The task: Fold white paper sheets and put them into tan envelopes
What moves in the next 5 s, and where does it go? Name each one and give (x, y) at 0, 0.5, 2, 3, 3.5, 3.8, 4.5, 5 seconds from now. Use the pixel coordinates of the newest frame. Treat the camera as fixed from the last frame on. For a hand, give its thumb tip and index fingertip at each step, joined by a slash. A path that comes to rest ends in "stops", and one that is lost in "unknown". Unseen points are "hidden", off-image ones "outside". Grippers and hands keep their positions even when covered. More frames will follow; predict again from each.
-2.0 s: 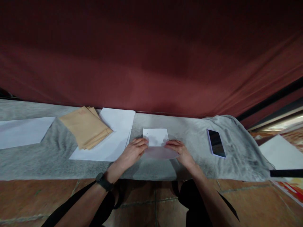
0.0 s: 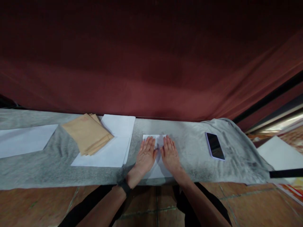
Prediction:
white paper sheet: (157, 154) (156, 154) (156, 152) (157, 147) stops
left hand: (155, 151)/(154, 140) (156, 160)/(152, 146) (152, 178)/(157, 163) (145, 154)/(141, 161) (144, 149)/(144, 153) (144, 148)/(144, 151) (144, 146)/(144, 149) (143, 146)/(143, 147)
right hand: (161, 149)/(163, 139) (164, 157)/(164, 146) (173, 164)/(162, 159) (168, 152)/(166, 152) (168, 149)/(167, 148) (168, 148)/(168, 143) (164, 149)/(162, 141) (154, 151)/(155, 142)

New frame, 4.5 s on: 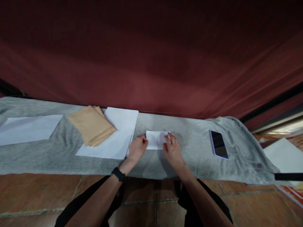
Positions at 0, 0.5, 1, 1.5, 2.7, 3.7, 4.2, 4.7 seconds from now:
left hand: (146, 141)/(146, 143) (146, 140)/(145, 142) (146, 141)/(145, 140) (146, 141)/(145, 139) (158, 148)/(158, 138) (152, 145)/(148, 134) (165, 152)/(165, 141) (161, 150)/(158, 139)
right hand: (166, 144)/(165, 137) (157, 146)/(158, 137) (156, 146)/(158, 136) (156, 146)/(158, 136) (165, 144)/(165, 134) (167, 144)/(169, 135) (171, 143)/(171, 136) (171, 141)/(170, 143)

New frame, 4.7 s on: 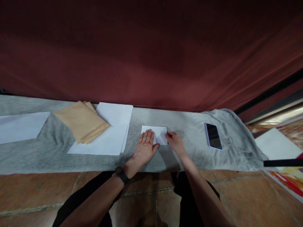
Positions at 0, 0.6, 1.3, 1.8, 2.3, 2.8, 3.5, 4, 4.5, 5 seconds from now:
white paper sheet: (154, 136) (150, 128) (152, 136) stops
left hand: (157, 145)/(153, 133) (145, 125)/(151, 126) (139, 141)/(139, 133) (138, 143)/(137, 135) (148, 142)/(150, 132) (148, 140)/(143, 129) (143, 144)/(142, 132) (154, 155)/(155, 142) (152, 154)/(151, 141) (141, 137)/(142, 129)
right hand: (166, 135)/(166, 137) (162, 131)/(160, 130) (163, 134)/(162, 131) (164, 134)/(164, 129) (146, 140)/(146, 131) (153, 140)/(156, 131) (160, 140)/(162, 130) (150, 149)/(150, 137) (152, 146)/(153, 135) (158, 139)/(161, 130)

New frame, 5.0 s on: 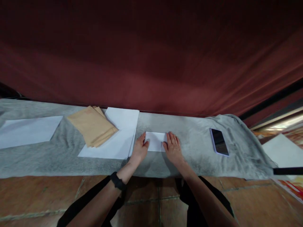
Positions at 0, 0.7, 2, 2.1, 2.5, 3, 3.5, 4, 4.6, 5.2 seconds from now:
white paper sheet: (157, 141) (158, 143) (157, 135) (159, 137) (163, 145) stops
left hand: (148, 141)/(148, 133) (151, 144)/(152, 142) (148, 137)/(146, 136) (146, 137)/(143, 137) (143, 145)/(143, 140) (141, 149)/(144, 145) (143, 152)/(146, 148) (146, 149)/(146, 149) (164, 160)/(163, 146) (162, 159)/(162, 146)
right hand: (165, 143)/(167, 134) (166, 141)/(170, 131) (172, 134)/(173, 135) (173, 133)/(174, 135) (174, 132)/(172, 132) (170, 136)/(167, 132) (159, 148)/(158, 138) (159, 147)/(159, 138) (166, 149)/(163, 141) (168, 150)/(166, 141)

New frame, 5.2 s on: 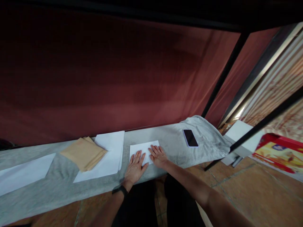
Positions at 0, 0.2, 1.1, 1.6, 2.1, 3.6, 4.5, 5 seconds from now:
left hand: (146, 164)/(145, 154) (146, 163)/(145, 154) (144, 162)/(142, 154) (144, 162)/(142, 153) (143, 162)/(142, 153) (143, 162)/(142, 153) (143, 163)/(143, 153) (143, 156)/(140, 149)
right hand: (150, 156)/(148, 149) (150, 156)/(149, 149) (150, 155)/(149, 149) (150, 155)/(149, 149) (153, 156)/(153, 149) (152, 157)/(152, 149) (150, 155)/(149, 150) (153, 150)/(153, 143)

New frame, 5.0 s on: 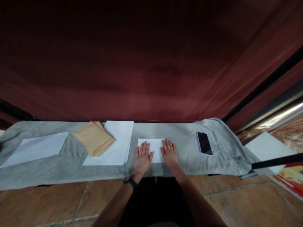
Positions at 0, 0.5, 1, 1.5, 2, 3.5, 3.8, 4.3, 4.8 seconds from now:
left hand: (151, 153)/(148, 145) (151, 150)/(151, 142) (149, 156)/(147, 146) (158, 161)/(157, 151) (153, 153)/(153, 144) (148, 157)/(145, 147) (153, 162)/(155, 151) (154, 154)/(155, 146) (151, 147)/(147, 139)
right hand: (163, 149)/(163, 142) (154, 148)/(154, 142) (167, 148)/(168, 141) (168, 147)/(167, 144) (158, 150)/(158, 143) (164, 154)/(164, 145) (154, 161)/(153, 152) (158, 155)/(157, 148) (157, 146)/(160, 139)

